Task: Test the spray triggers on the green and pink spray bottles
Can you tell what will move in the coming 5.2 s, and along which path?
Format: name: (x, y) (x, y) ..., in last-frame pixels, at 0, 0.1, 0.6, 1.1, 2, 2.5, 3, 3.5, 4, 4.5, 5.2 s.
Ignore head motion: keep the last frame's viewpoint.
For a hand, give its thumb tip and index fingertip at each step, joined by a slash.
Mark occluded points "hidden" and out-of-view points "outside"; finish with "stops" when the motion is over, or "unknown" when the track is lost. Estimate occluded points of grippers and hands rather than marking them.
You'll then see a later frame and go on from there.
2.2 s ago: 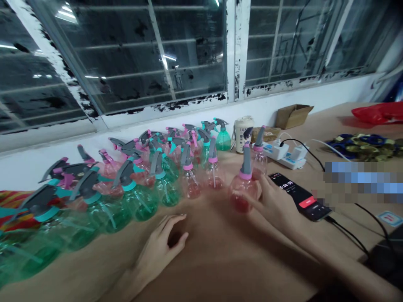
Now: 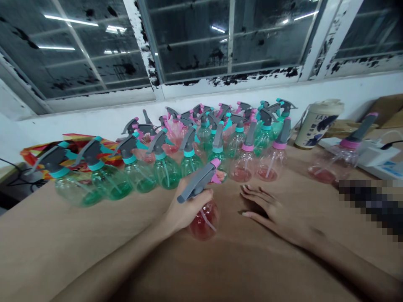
pink spray bottle with grey trigger head: (202, 207) (202, 208) (202, 211) (204, 210) (206, 208) (205, 207) (204, 207) (205, 208) (204, 209) (205, 207) (215, 208)
left hand: (211, 189)/(210, 190) (211, 189)/(212, 190) (215, 194)/(217, 194) (215, 193)/(224, 181) (212, 191)/(206, 194) unknown
right hand: (247, 215)/(241, 194) (247, 216)/(241, 194) (247, 216)/(242, 193) (249, 219)/(242, 194) (249, 217)/(242, 196) (250, 216)/(244, 195) (250, 216)/(244, 194) (250, 216)/(244, 192) (251, 216)/(244, 192) (244, 222)/(237, 193) (200, 239)/(208, 202)

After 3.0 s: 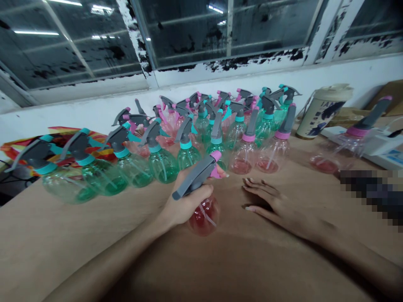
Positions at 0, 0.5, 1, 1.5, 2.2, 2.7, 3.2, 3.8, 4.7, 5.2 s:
pink spray bottle with grey trigger head: (202, 202) (203, 203) (202, 205) (203, 203) (213, 204) (315, 189) (316, 151) (309, 143) stops
pink spray bottle with grey trigger head: (346, 144) (346, 144) (346, 144) (346, 144) (346, 144) (346, 144) (346, 144) (346, 144) (377, 133) (275, 196)
left hand: (212, 187)/(214, 187) (212, 186)/(222, 175) (213, 188)/(218, 188) (214, 181)/(210, 185) (235, 198)/(225, 170) (237, 227)/(242, 199) (231, 219)/(240, 200) (230, 220)/(239, 201) (231, 218)/(236, 200) (247, 220)/(245, 184)
right hand: (250, 209)/(243, 187) (250, 209)/(244, 184) (250, 209)/(244, 185) (243, 215)/(236, 185) (198, 235)/(206, 197) (304, 211)/(315, 182) (312, 162)/(321, 147) (306, 152)/(315, 134) (388, 117)/(386, 118) (270, 193)/(286, 183)

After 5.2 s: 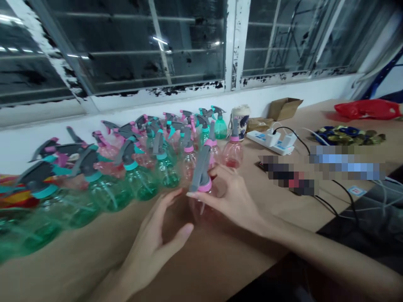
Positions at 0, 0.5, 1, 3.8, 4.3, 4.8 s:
pink spray bottle with grey trigger head: (204, 195) (154, 226) (150, 231) (149, 227) stops
left hand: (185, 221)/(181, 192) (153, 214)/(151, 186) (157, 219)/(152, 186) (153, 212)/(160, 198) (151, 211)/(156, 198) (153, 210)/(157, 204)
right hand: (194, 194)/(206, 183) (145, 225)/(155, 217) (169, 236)/(170, 205) (192, 213)/(185, 198) stops

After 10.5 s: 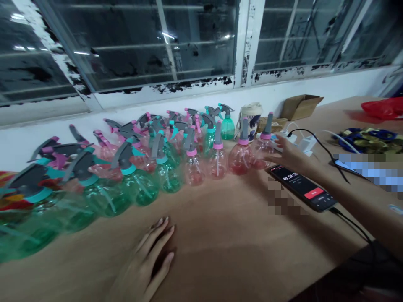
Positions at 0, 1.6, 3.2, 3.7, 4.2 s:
green spray bottle with grey trigger head: hidden hidden (118, 249) (122, 244) (124, 240)
right hand: (262, 156)/(273, 137) outside/(123, 272) (192, 235)/(184, 210) stops

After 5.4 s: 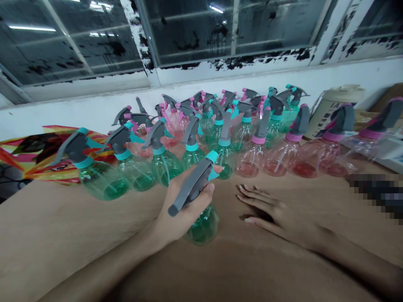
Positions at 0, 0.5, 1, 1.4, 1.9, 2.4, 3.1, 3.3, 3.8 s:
left hand: (213, 184)/(219, 168) (215, 184)/(218, 182) (211, 186)/(220, 174) (206, 191)/(216, 181) (210, 187)/(216, 184) (206, 190)/(212, 185) (208, 190)/(214, 186) (211, 187)/(216, 188) (214, 189)/(219, 172)

